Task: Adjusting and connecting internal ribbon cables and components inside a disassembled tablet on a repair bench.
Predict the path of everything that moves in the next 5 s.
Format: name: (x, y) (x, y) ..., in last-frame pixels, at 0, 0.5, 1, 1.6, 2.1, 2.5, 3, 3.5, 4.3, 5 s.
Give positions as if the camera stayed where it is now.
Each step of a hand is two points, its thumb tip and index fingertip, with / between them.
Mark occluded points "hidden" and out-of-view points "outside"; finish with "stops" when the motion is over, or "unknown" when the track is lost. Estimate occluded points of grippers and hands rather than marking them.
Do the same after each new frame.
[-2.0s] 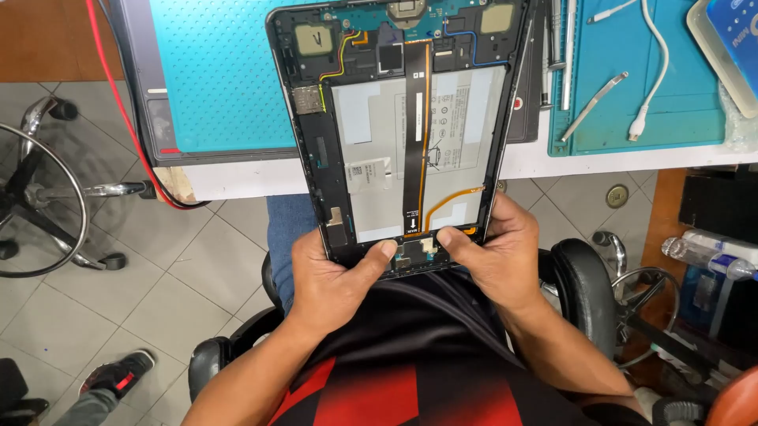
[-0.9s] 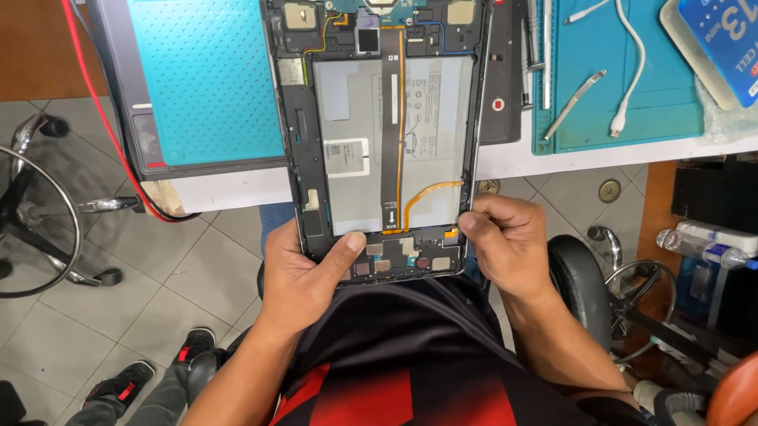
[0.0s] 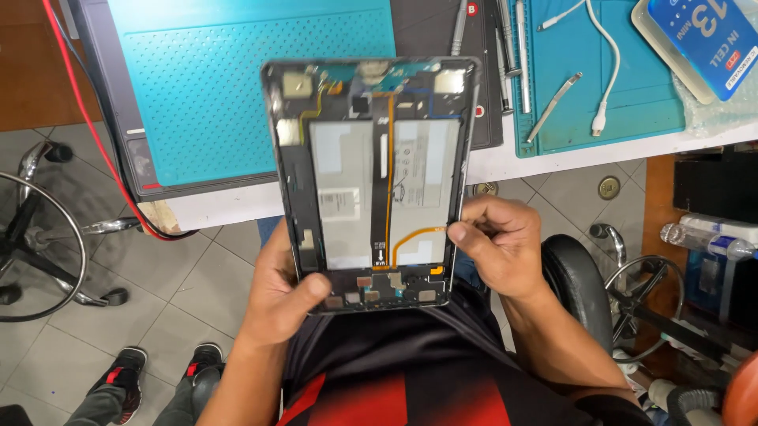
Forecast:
opened tablet with exposed battery: (372, 189) (352, 226) (366, 240) (375, 244) (381, 244) (385, 242) (400, 228) stops
left hand: (328, 276)/(328, 221) (326, 246)/(315, 220) (339, 255)/(329, 231) (339, 259)/(334, 234) (317, 249)/(338, 228) (304, 249)/(336, 256) (312, 266)/(342, 261) (326, 235)/(314, 275) (302, 208)/(312, 233) (321, 227)/(289, 175)
right hand: (454, 223)/(453, 228) (445, 219)/(434, 210) (447, 227)/(452, 237) (458, 192)/(459, 201) (466, 194)/(465, 201) (473, 194)/(472, 197) (490, 191)/(495, 199) (495, 199)/(500, 207) (485, 204)/(493, 211) (488, 201)/(498, 207)

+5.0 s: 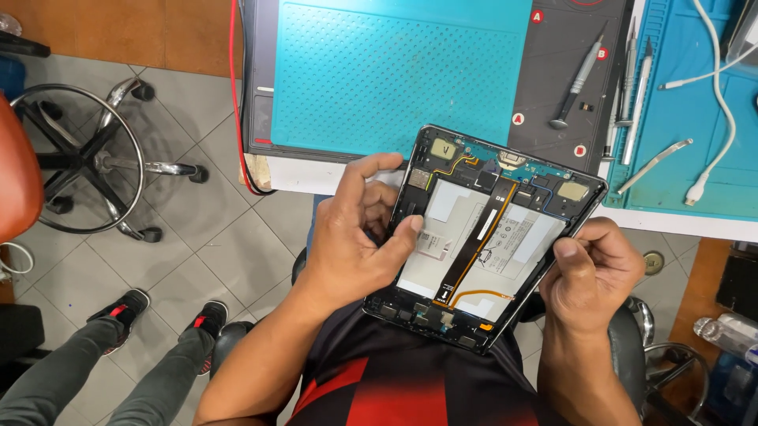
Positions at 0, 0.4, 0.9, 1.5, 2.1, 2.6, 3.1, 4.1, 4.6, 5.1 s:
opened tablet with exposed battery: (477, 241) (476, 238) (472, 243) (460, 253) (460, 255) (458, 255) (465, 250) (390, 124) (413, 128) (411, 126)
left hand: (414, 219)/(397, 164) (422, 213)/(398, 159) (410, 204)/(394, 155) (382, 188)/(417, 179) (384, 188)/(418, 179) (381, 189)/(415, 184) (376, 218)/(410, 226) (354, 194)/(365, 205) (395, 203)/(411, 222) (387, 230)/(383, 212)
right hand: (568, 238)/(573, 247) (565, 234)/(570, 243) (563, 236)/(566, 243) (578, 197)/(568, 187) (598, 194)/(571, 206) (576, 188)/(565, 189) (552, 222)/(555, 215) (720, 195)/(730, 175) outside outside

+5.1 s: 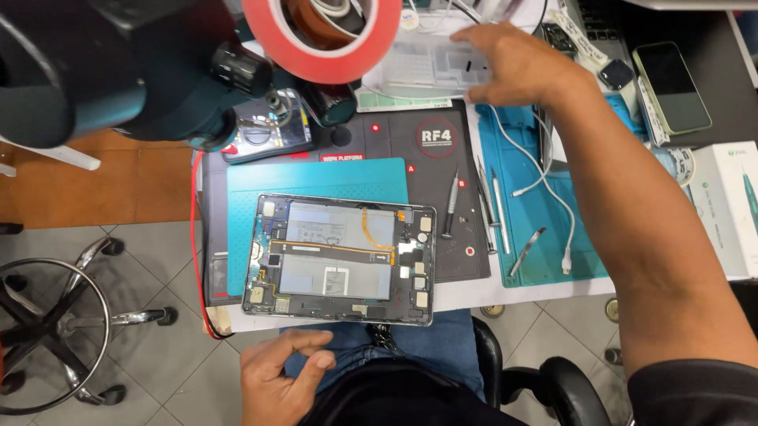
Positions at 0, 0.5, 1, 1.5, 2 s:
translucent plastic compartment box: (436, 62) (423, 109) (420, 115) (430, 113) (429, 106)
left hand: (329, 353)/(328, 336) (326, 331)/(322, 314) (340, 316)/(335, 305) (333, 324)/(331, 304) (330, 327)/(330, 307)
right hand: (471, 101)/(456, 36) (453, 162)/(440, 101) (452, 156)/(446, 116) (494, 80)/(472, 82) (473, 119)/(453, 97)

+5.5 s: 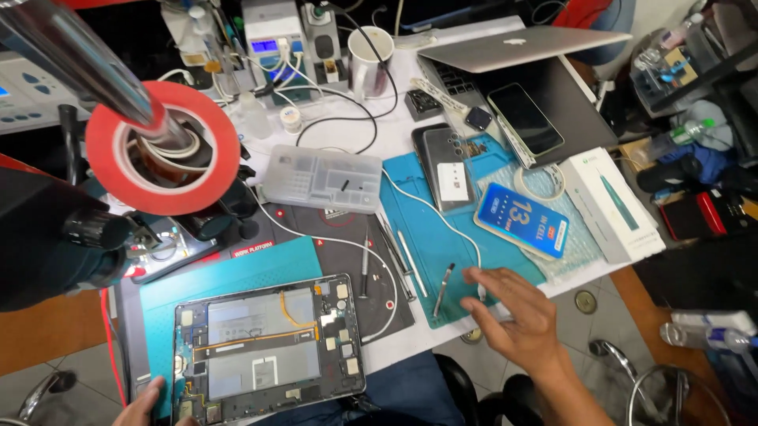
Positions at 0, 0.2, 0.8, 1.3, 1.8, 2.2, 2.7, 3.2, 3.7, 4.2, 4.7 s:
translucent plastic compartment box: (322, 179) (322, 179) (322, 179) (322, 179) (322, 179) (322, 179) (324, 180) (330, 198) stops
black phone with clear case and white label: (445, 167) (445, 167) (441, 154) (444, 132) (439, 144) (425, 154) stops
left hand: (195, 417)/(156, 378) (172, 406)/(148, 384) (184, 406)/(154, 386) (182, 417)/(153, 392) (187, 410)/(160, 388) (184, 416)/(161, 390) (186, 416)/(160, 391) (189, 414)/(166, 390) (190, 411)/(167, 390) stops
right hand: (463, 301)/(473, 272) (471, 252)/(493, 221) (436, 187)/(459, 132) (436, 163)/(462, 106) (434, 176)/(450, 118) (418, 190)/(443, 125) (353, 213)/(343, 176) (357, 229)/(350, 204) (365, 216)/(351, 191) (369, 177)/(354, 173) (370, 175)/(353, 171)

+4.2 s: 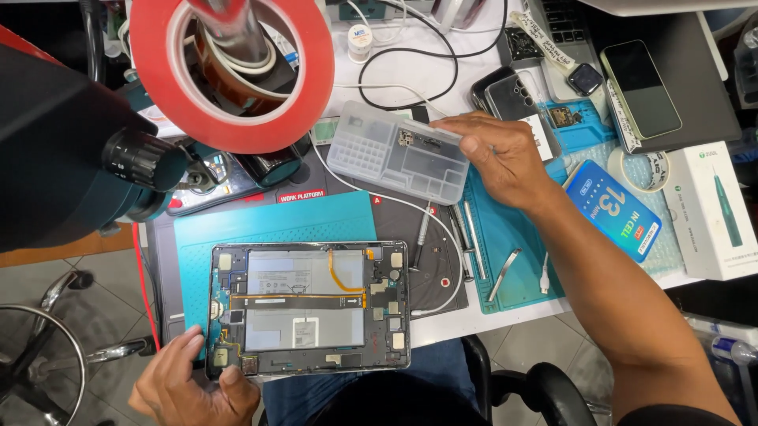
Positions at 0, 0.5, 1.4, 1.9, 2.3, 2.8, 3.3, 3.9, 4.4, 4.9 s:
translucent plastic compartment box: (399, 154) (399, 153) (397, 156) (396, 157) (395, 158) (394, 156) (391, 151) (385, 160) (379, 148) (378, 146)
left hand: (231, 363)/(198, 341) (228, 363)/(197, 341) (226, 371)/(199, 341) (223, 378)/(200, 344) (224, 381)/(200, 346) (225, 381)/(200, 347) (225, 379)/(201, 345) (225, 375)/(202, 345) (225, 380)/(203, 346) (223, 390)/(201, 354)
right hand: (464, 140)/(438, 129) (466, 138)/(437, 127) (419, 205)/(408, 155) (347, 177)/(352, 152) (353, 156)/(356, 134) (373, 97)/(378, 116) (381, 97)/(363, 94) (374, 149)/(369, 111) (358, 179)/(367, 113) (373, 206)/(361, 115)

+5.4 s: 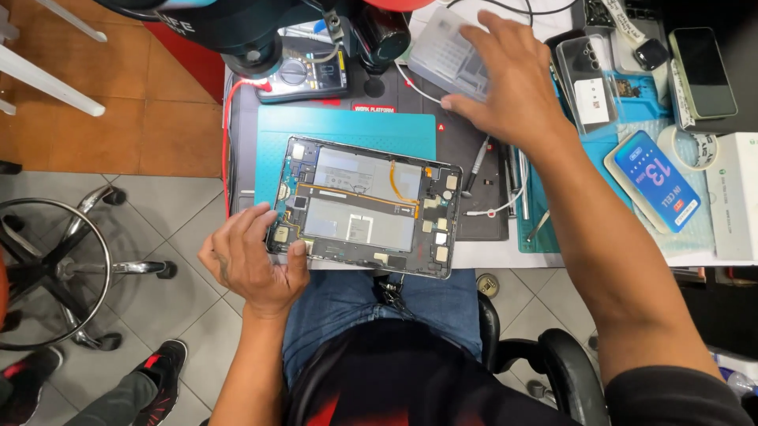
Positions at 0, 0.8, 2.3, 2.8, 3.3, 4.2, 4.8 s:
translucent plastic compartment box: (462, 59) (481, 76) stops
thin white charging cable: (432, 98) (482, 118) (480, 121) (471, 117) (480, 122) (474, 121) (471, 118)
left hand: (297, 243)/(273, 213) (432, 280)/(422, 213) (426, 258)/(417, 215) (421, 269)/(425, 213) (418, 274)/(428, 212) (365, 253)/(299, 191) (346, 243)/(287, 184)
right hand: (447, 108)/(463, 28) (496, 220)/(485, 214) (475, 221)/(477, 221) stops

